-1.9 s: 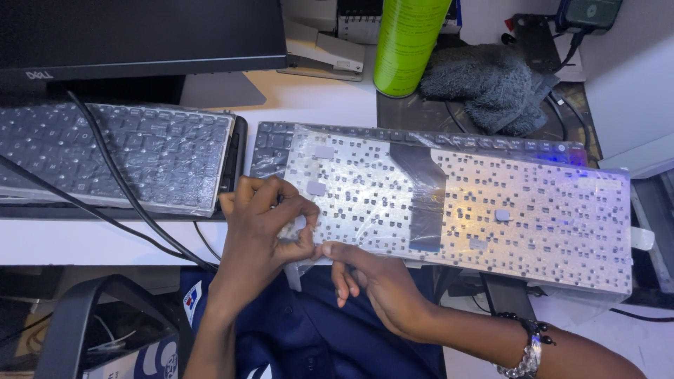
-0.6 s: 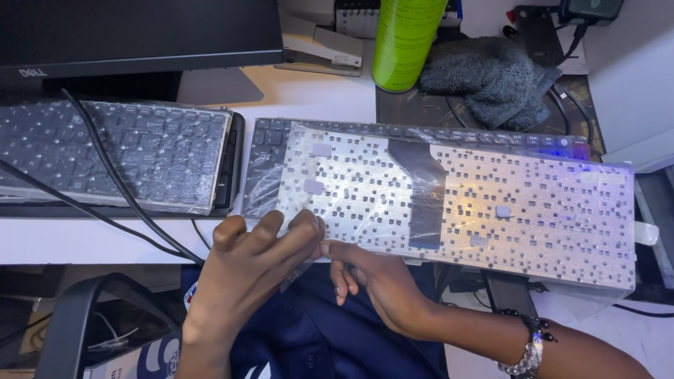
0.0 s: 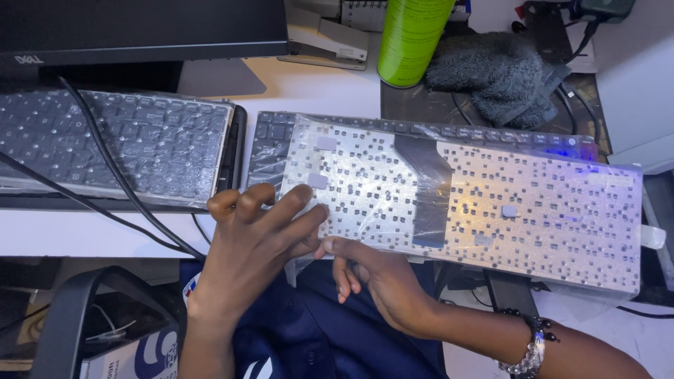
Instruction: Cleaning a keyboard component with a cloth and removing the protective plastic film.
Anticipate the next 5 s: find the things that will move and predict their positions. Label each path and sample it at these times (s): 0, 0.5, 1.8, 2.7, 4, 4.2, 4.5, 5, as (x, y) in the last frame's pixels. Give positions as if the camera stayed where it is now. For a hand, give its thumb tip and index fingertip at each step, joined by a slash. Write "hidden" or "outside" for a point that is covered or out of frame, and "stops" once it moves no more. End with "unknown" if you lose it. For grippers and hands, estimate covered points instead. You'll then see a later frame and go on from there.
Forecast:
left hand: (316, 227)/(318, 217) (305, 224)/(304, 227) (310, 220)/(306, 208) (311, 209)/(297, 219) (259, 204)/(270, 204) (260, 205)/(271, 205) (290, 252)/(260, 207) (290, 256)/(257, 230)
right hand: (330, 243)/(314, 263) (330, 245)/(313, 263) (330, 244)/(314, 263) (329, 230)/(343, 283) (331, 233)/(309, 258) stops

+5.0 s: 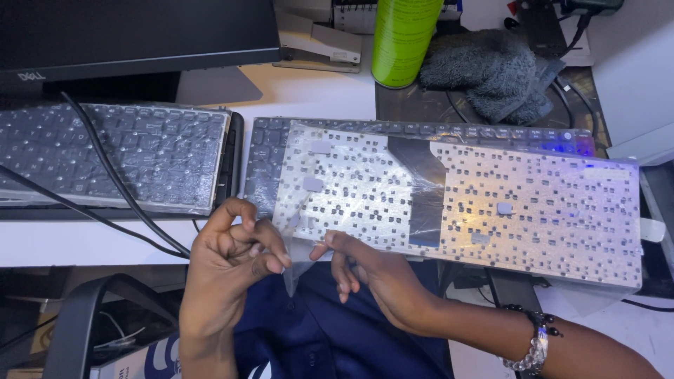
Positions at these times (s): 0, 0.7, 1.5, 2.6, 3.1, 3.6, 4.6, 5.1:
left hand: (288, 257)/(256, 231) (248, 227)/(241, 240) (188, 215)/(162, 233) (297, 262)/(315, 240) (295, 249)/(312, 241) (287, 264)/(287, 280) (284, 238)/(307, 233) (290, 249)/(314, 233)
right hand: (330, 235)/(309, 260) (331, 234)/(309, 259) (330, 235)/(318, 268) (324, 239)/(347, 289) (320, 248)/(351, 290) (315, 241)/(346, 282) stops

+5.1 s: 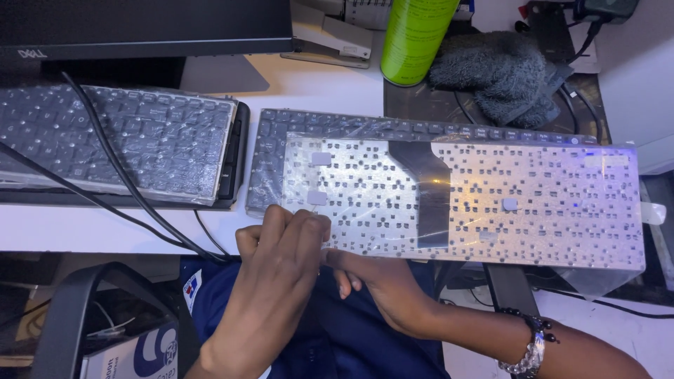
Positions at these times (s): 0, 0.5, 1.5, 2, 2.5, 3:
left hand: (299, 261)/(322, 243) (306, 242)/(319, 235) (303, 253)/(317, 239) (300, 259)/(316, 235) (304, 247)/(321, 236) (306, 243)/(322, 236)

